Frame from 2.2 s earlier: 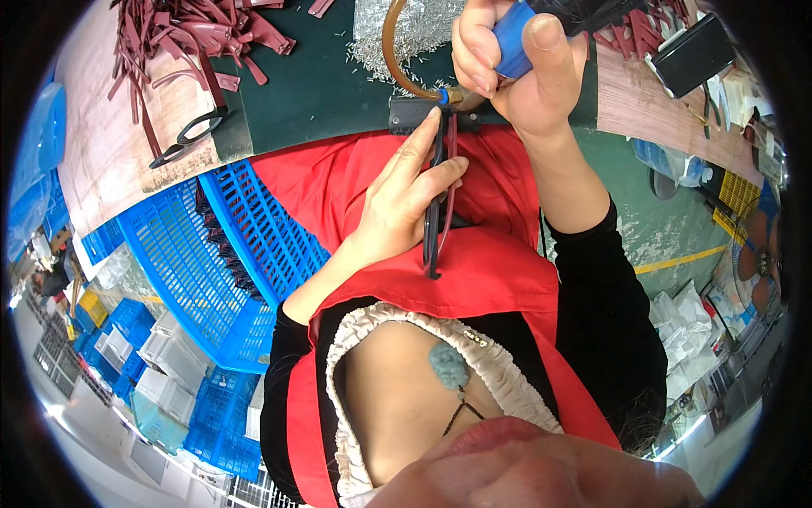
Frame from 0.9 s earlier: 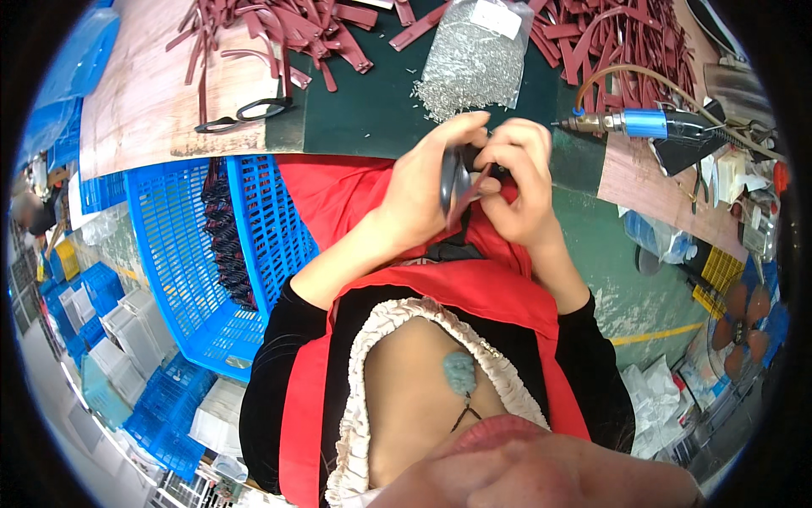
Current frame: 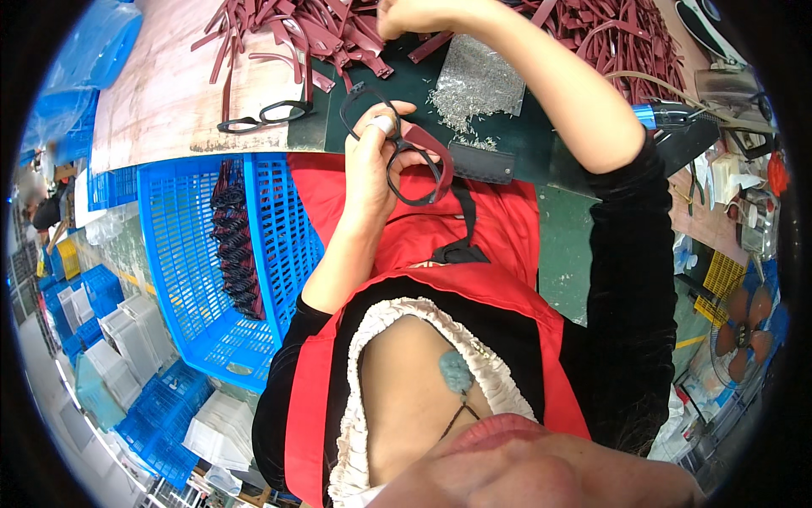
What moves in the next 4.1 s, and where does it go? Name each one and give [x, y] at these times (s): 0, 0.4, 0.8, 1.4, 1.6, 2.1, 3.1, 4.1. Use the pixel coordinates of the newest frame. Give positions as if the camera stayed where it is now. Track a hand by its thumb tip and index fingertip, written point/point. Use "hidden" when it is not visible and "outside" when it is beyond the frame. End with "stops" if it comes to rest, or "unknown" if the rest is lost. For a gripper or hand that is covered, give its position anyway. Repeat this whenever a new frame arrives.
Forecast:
blue and black power screwdriver: [647, 117] [647, 117] [647, 117] [647, 117] [647, 117] [647, 117] [647, 117] [604, 141]
black eyeglass frame with maroon arms: [395, 145] [355, 140] [369, 138] [470, 221] [469, 222] [471, 223] [454, 216] [465, 214]
maroon temple arm: hidden hidden hidden [558, 117] [574, 133] [526, 130] [452, 88] [448, 102]
left hand: [382, 111]/[406, 109] [333, 109]/[358, 110] [329, 103]/[382, 105] [465, 155]/[510, 204] [464, 155]/[507, 194] [460, 153]/[505, 194] [441, 148]/[470, 144] [464, 157]/[497, 149]
right hand: [386, 9]/[401, 8] [444, 112]/[416, 141] [394, 10]/[397, 5] [521, 137]/[521, 128] [533, 140]/[529, 137] [502, 144]/[501, 138] [675, 138]/[674, 121] [640, 172]/[602, 95]

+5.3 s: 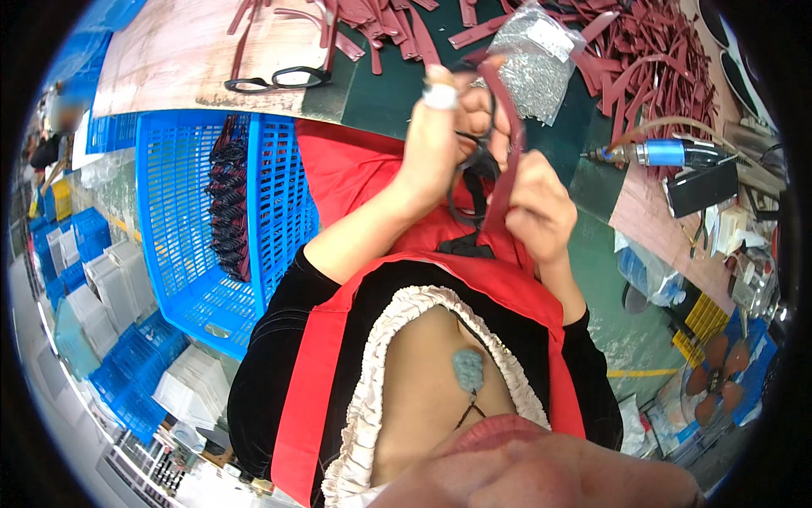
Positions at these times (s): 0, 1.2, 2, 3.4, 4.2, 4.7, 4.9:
blue and black power screwdriver: [662, 152] [662, 152] [662, 152] [662, 152] [658, 148] [635, 144] [622, 143]
black eyeglass frame with maroon arms: [480, 146] [297, 67] [271, 76] stops
black eyeglass frame with maroon arms: hidden hidden hidden [459, 209] [478, 211] [477, 225] [473, 227]
maroon temple arm: hidden hidden hidden [477, 205] [492, 220] [492, 229] [488, 230]
left hand: [427, 60]/[496, 64] [291, 31]/[277, 32] outside [497, 206]/[486, 166] [502, 220]/[512, 189] [498, 210]/[501, 177] [491, 225]/[502, 185]
right hand: [493, 218]/[494, 194] [635, 51]/[635, 38] [618, 10]/outside [514, 190]/[516, 160] [700, 136]/[689, 106] [668, 136]/[655, 104] [635, 126]/[622, 86]

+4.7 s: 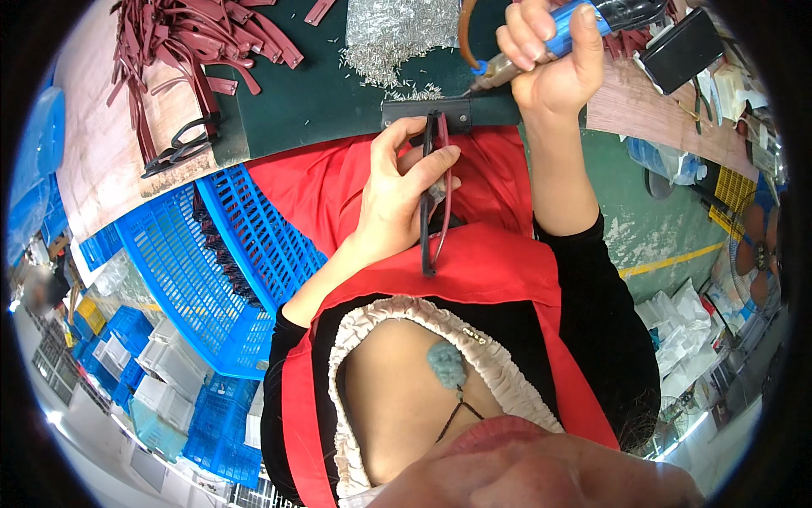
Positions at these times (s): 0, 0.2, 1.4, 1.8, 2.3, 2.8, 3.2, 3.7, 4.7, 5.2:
blue and black power screwdriver: [565, 28] [536, 35] [589, 17] [589, 17] [589, 17] [589, 17] [589, 17] [589, 17] [571, 60] [556, 32]
black eyeglass frame with maroon arms: [429, 193] [428, 197] [418, 158] [251, 152] [432, 183] [438, 186] [443, 187] [415, 187] [433, 183] [429, 178]
maroon temple arm: [448, 190] [446, 192] [428, 167] [353, 137] [451, 285] [464, 296] [475, 307] [274, 267] [281, 230] [277, 223]
maroon temple arm: hidden hidden hidden hidden [468, 46] [468, 60] [453, 72] [329, 51] [348, 69] [353, 61]
left hand: [446, 168]/[435, 130] [448, 185]/[442, 137] [447, 157]/[415, 91] [220, 148]/[190, 133] [424, 160]/[420, 102] [435, 157]/[427, 101] [424, 138]/[421, 100] [369, 117]/[400, 100] [403, 117]/[430, 106] [403, 114]/[434, 108]
right hand: [606, 1]/outside [549, 5]/outside [527, 99]/[560, 64] [300, 33]/[307, 7] [437, 76]/[431, 56] [436, 89]/[431, 75] [428, 99]/[424, 90] [662, 41]/[660, 21] [657, 104]/outside [635, 35]/outside

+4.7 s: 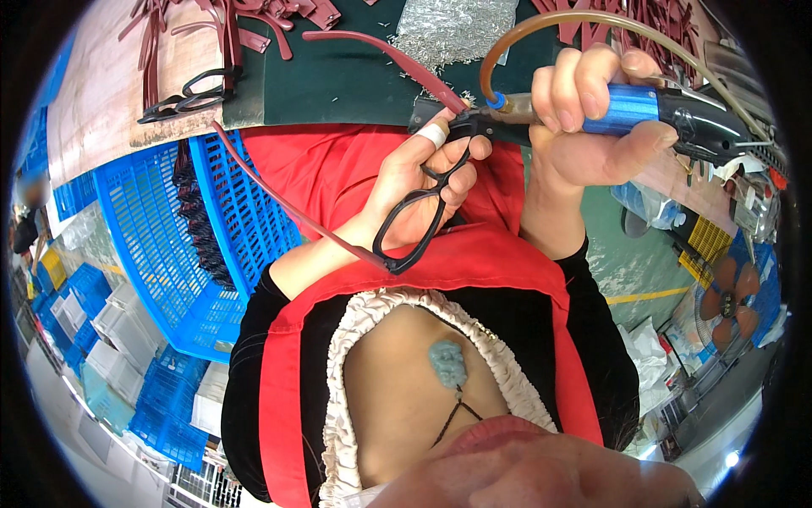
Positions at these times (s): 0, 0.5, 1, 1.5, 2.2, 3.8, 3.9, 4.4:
blue and black power screwdriver: [622, 108] [608, 78] [659, 78] [659, 78] [659, 78] [647, 68] [632, 68] [610, 73]
black eyeglass frame with maroon arms: [435, 185] [430, 181] [195, 215] [193, 100] [187, 97] stops
black eyeglass frame with maroon arms: hidden hidden hidden hidden hidden [424, 176] [429, 186] [435, 192]
maroon temple arm: hidden hidden hidden hidden hidden [435, 185] [448, 190] [453, 195]
left hand: [436, 115]/[465, 111] [435, 113]/[467, 114] [133, 198]/[135, 174] [142, 96]/[168, 72] unknown
right hand: [679, 160]/[638, 56] [672, 99]/[622, 44] [670, 101]/[678, 96] outside unknown

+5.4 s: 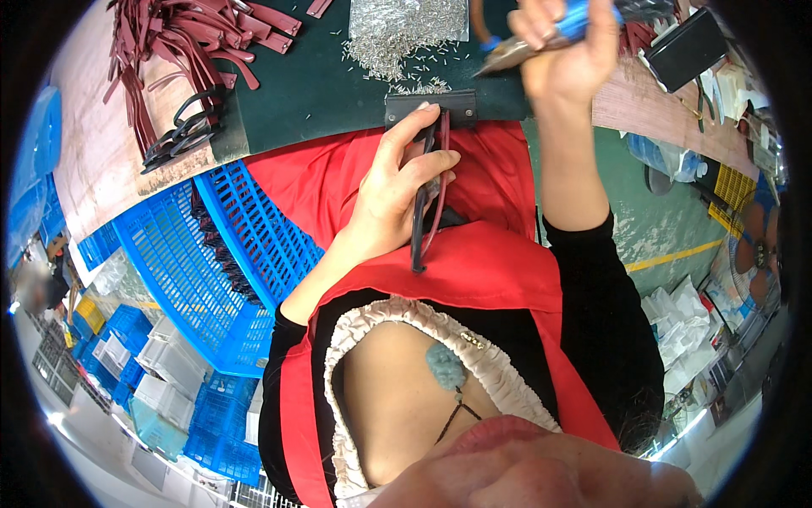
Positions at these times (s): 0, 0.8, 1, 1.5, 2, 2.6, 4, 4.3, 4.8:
blue and black power screwdriver: [574, 19] [623, 10] [623, 10] [623, 10] [623, 10] [630, 16] [611, 19] [633, 20] [633, 20]
black eyeglass frame with maroon arms: [422, 190] [312, 158] [232, 169] [407, 164] [443, 190] [427, 185] [448, 176] [216, 236] [194, 142]
maroon temple arm: [443, 190] [441, 95] [334, 130] [435, 287] [474, 300] [293, 259] [302, 204] hidden hidden
maroon temple arm: hidden hidden hidden [458, 26] [462, 82] [358, 44] [382, 43] hidden hidden
left hand: [442, 177]/[448, 140] [295, 144]/[246, 121] [180, 166]/[182, 138] [389, 142]/[384, 77] [428, 135]/[436, 103] [395, 112]/[427, 99] [418, 105]/[456, 93] [144, 241]/[134, 219] [130, 158]/[144, 132]
right hand: outside [415, 113]/[404, 80] [320, 18]/outside [445, 40]/[435, 28] [446, 103]/[440, 87] [665, 6]/outside [662, 19]/outside [668, 51]/[679, 46] outside

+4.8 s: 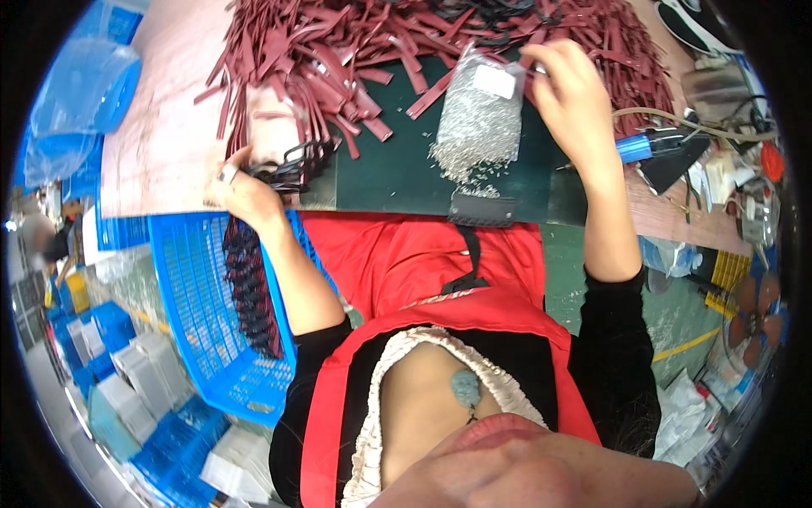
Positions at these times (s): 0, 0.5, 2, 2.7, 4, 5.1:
blue and black power screwdriver: [633, 149] [633, 149] [633, 149] [630, 141] [562, 158] [598, 152]
black eyeglass frame with maroon arm: hidden hidden [448, 229] [453, 243] [460, 272] [384, 209]
maroon temple arm: hidden hidden [542, 181] [456, 258] [474, 268] [466, 242]
left hand: [225, 161]/[238, 146] outside [474, 232]/[438, 204] [481, 243]/[485, 224] [477, 264]/[486, 244] [392, 183]/[389, 164]
right hand: [544, 73]/[534, 51] [548, 47]/[540, 32] [509, 192]/[508, 183] [661, 147]/[648, 129] [548, 133]/[545, 124] [565, 16]/[567, 5]

